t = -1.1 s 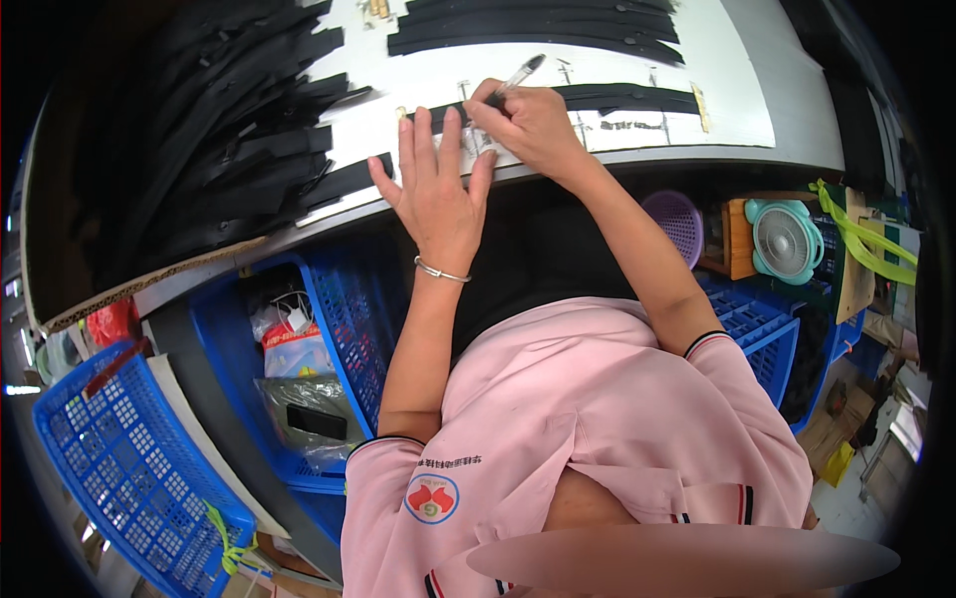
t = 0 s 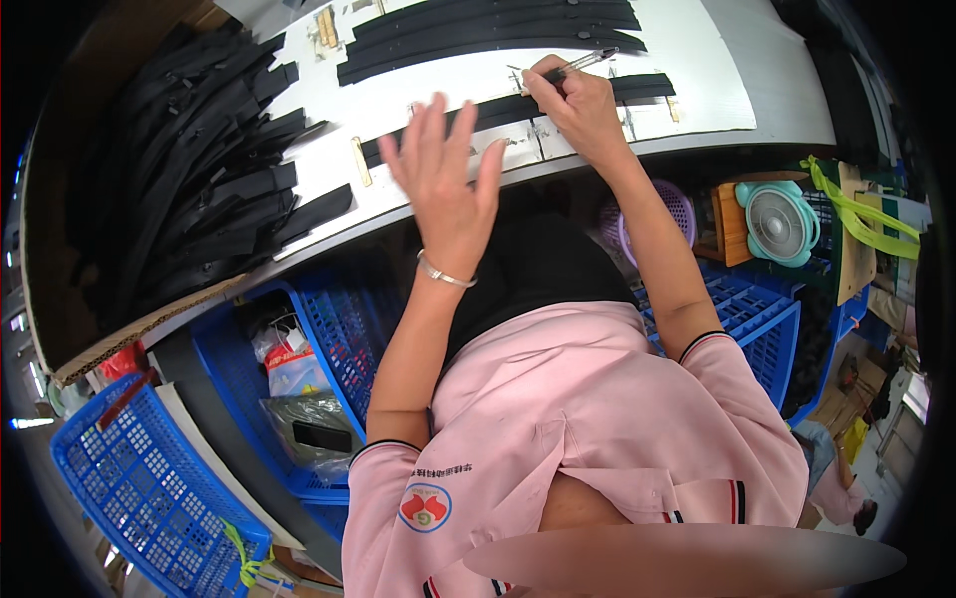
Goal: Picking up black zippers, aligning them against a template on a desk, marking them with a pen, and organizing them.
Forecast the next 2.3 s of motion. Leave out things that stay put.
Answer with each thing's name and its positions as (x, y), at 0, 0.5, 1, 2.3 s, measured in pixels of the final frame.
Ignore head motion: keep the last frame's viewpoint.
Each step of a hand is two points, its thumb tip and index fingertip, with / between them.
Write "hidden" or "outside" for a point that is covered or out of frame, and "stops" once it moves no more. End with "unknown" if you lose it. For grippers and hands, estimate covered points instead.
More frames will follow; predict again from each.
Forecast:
pen with clear barrel and black grip: (568, 69) (572, 73) (580, 70) (659, 70)
left hand: (490, 146)/(465, 111) (514, 119)/(509, 111) (509, 122)/(507, 113) (599, 103)/(596, 92)
right hand: (526, 78)/(531, 83) (530, 88)/(533, 101) (539, 90)/(538, 101) (622, 68)/(619, 80)

